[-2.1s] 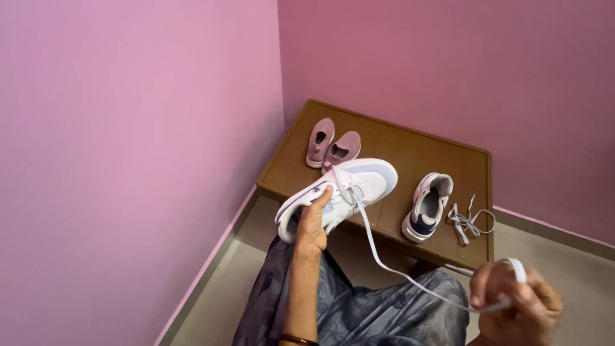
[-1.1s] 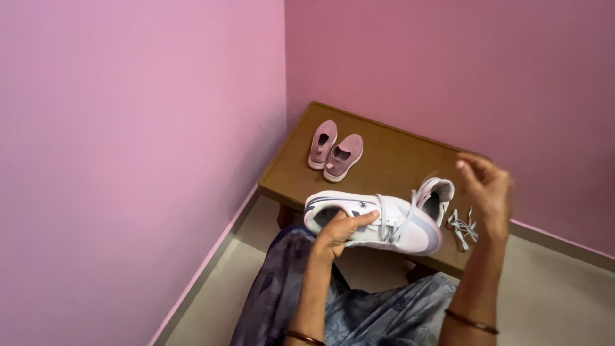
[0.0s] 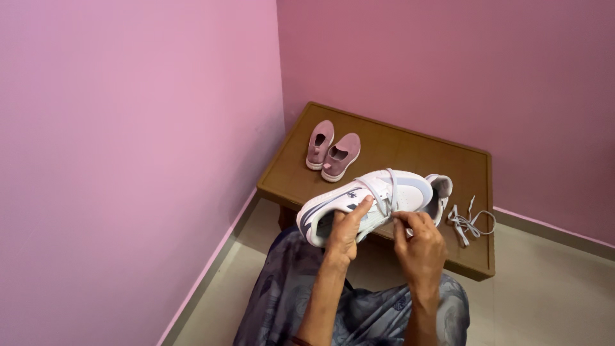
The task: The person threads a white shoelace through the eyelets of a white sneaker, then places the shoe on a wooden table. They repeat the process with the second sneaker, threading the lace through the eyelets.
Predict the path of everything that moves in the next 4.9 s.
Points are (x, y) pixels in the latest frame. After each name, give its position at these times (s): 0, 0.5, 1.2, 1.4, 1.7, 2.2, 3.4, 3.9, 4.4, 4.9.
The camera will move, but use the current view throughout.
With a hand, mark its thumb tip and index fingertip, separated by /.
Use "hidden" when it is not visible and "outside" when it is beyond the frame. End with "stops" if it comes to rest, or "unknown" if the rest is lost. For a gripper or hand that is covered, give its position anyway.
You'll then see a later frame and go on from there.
white shoelace: (389, 200) (387, 199) (392, 203) (390, 203) (388, 202) (382, 202) (382, 205) (386, 205) (391, 213) (385, 210)
right hand: (396, 219)/(397, 214) (389, 216)/(394, 216) (400, 219)/(397, 223) (395, 220)/(392, 219) (389, 220)/(396, 219) (382, 221)/(389, 222) (381, 231)/(381, 222) (393, 222)/(391, 216) (412, 222)/(397, 222) (386, 227)/(392, 207)

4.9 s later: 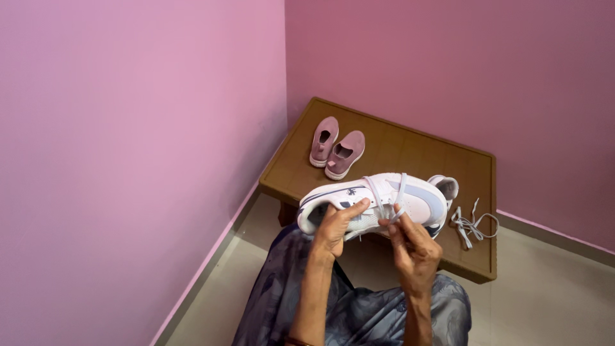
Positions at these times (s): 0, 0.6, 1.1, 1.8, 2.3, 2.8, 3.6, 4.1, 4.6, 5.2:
white sneaker: (373, 205) (369, 205) (367, 203) (358, 202) (348, 217) (358, 212) (346, 198) (338, 204) (369, 221) (362, 217)
white shoelace: (391, 210) (396, 216) (386, 221) (382, 225) (398, 230) (386, 225) (417, 237) (409, 246) (360, 145) (388, 214)
left hand: (365, 201)/(368, 194) (366, 204)/(368, 197) (365, 201)/(364, 193) (352, 197)/(353, 189) (357, 216)/(358, 210) (358, 206)/(360, 199) (338, 194)/(339, 187) (340, 199)/(340, 193) (373, 219)/(374, 214) (374, 216)/(375, 211)
right hand: (392, 227)/(398, 208) (402, 237)/(404, 204) (417, 228)/(417, 207) (426, 229)/(420, 205) (467, 245)/(470, 217) (441, 232)/(444, 228) (510, 252)/(487, 256) (481, 247)/(472, 245) (399, 147)/(400, 124) (402, 210)/(413, 219)

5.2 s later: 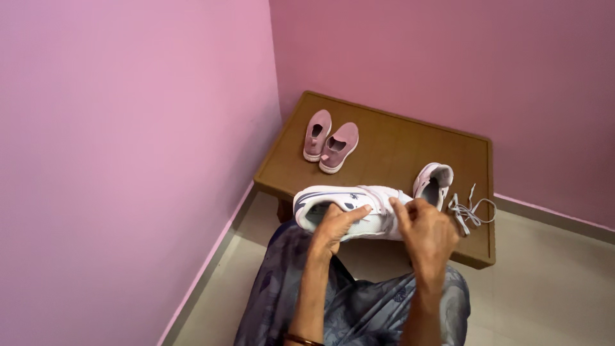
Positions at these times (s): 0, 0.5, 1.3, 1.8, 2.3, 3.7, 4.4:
white sneaker: (357, 210) (357, 202) (324, 188) (359, 220) (369, 233) (361, 201) (363, 196)
white shoelace: (382, 207) (388, 207) (411, 240) (391, 194) (370, 225) (383, 200) (386, 207)
left hand: (368, 209)/(370, 204) (365, 200)/(364, 195) (315, 184)/(315, 179) (367, 212)/(370, 210) (374, 224)/(375, 221) (369, 201)/(370, 198) (366, 204)/(366, 199)
right hand: (396, 202)/(408, 211) (403, 201)/(404, 204) (482, 230)/(490, 217) (380, 183)/(371, 171) (397, 199)/(390, 194) (387, 219)/(394, 217) (405, 218)/(401, 223)

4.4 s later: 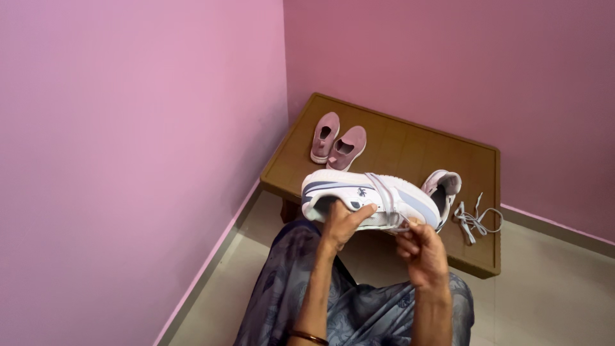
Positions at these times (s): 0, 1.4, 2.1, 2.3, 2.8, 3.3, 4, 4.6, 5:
white sneaker: (371, 200) (373, 208) (364, 204) (356, 201) (359, 206) (344, 204) (351, 200) (356, 204) (360, 201)
white shoelace: (393, 211) (394, 216) (381, 211) (384, 219) (383, 203) (373, 203) (402, 214) (427, 239) (387, 217)
left hand: (374, 208)/(373, 203) (371, 205)/(373, 203) (355, 197)/(360, 195) (348, 196)/(351, 194) (354, 199)/(358, 198) (343, 197)/(344, 195) (344, 192)/(348, 189) (351, 195)/(354, 194) (353, 194)/(356, 192)
right hand: (413, 224)/(409, 228) (432, 226)/(417, 215) (397, 225)/(394, 222) (432, 233)/(424, 229) (380, 238)/(394, 207) (415, 229)/(414, 223) (452, 236)/(450, 232) (505, 249)/(521, 233) (389, 225)/(395, 218)

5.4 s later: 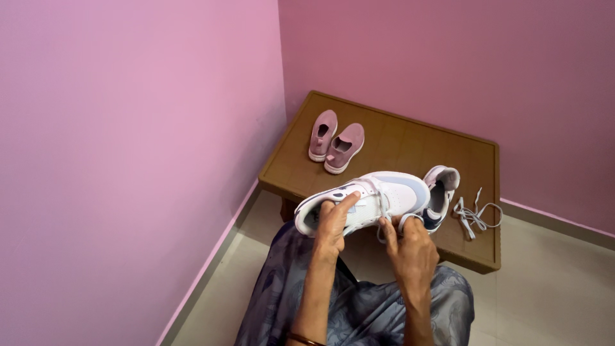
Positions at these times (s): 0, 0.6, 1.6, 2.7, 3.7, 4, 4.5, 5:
white sneaker: (362, 201) (358, 196) (348, 247) (371, 215) (372, 215) (376, 211) (353, 198) (293, 199)
white shoelace: (387, 215) (393, 241) (415, 252) (392, 210) (395, 208) (394, 212) (377, 222) (430, 255)
left hand: (357, 195)/(359, 192) (343, 190)/(347, 187) (348, 233)/(349, 230) (380, 208)/(367, 225) (378, 208)/(371, 216) (373, 201)/(373, 205) (336, 193)/(338, 193) (276, 198)/(280, 199)
right hand: (383, 222)/(396, 228) (452, 251)/(445, 264) (466, 230)/(467, 227) (395, 219)/(401, 218) (390, 221)/(398, 215) (404, 223)/(394, 227) (397, 247)/(396, 266) (607, 318)/(571, 315)

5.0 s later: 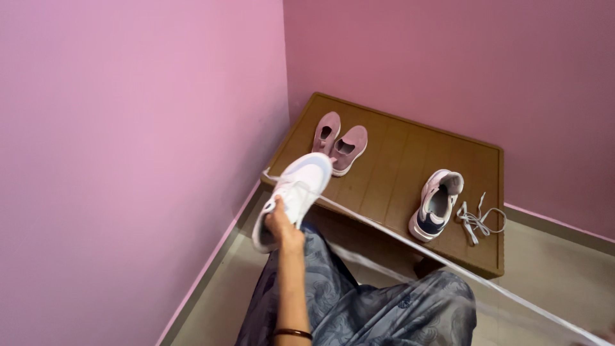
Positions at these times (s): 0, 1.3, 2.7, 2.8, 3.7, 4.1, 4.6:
white sneaker: (294, 198) (376, 200) (364, 192) (367, 194) (365, 195) (377, 198) (391, 197)
white shoelace: (432, 256) (406, 216) (383, 230) (390, 216) (393, 235) (394, 246) (395, 248)
left hand: (278, 196)/(281, 197) (387, 203)/(380, 221) (365, 195)/(368, 201) (372, 197)/(373, 204) (383, 200)/(376, 212) (386, 205)/(379, 205) (399, 208)/(393, 208)
right hand: (611, 323)/(574, 319) (406, 220)/(419, 228) (389, 218)/(400, 209) (391, 213)/(401, 209) (403, 218)/(398, 210) (409, 223)/(403, 212) (414, 223)/(410, 211)

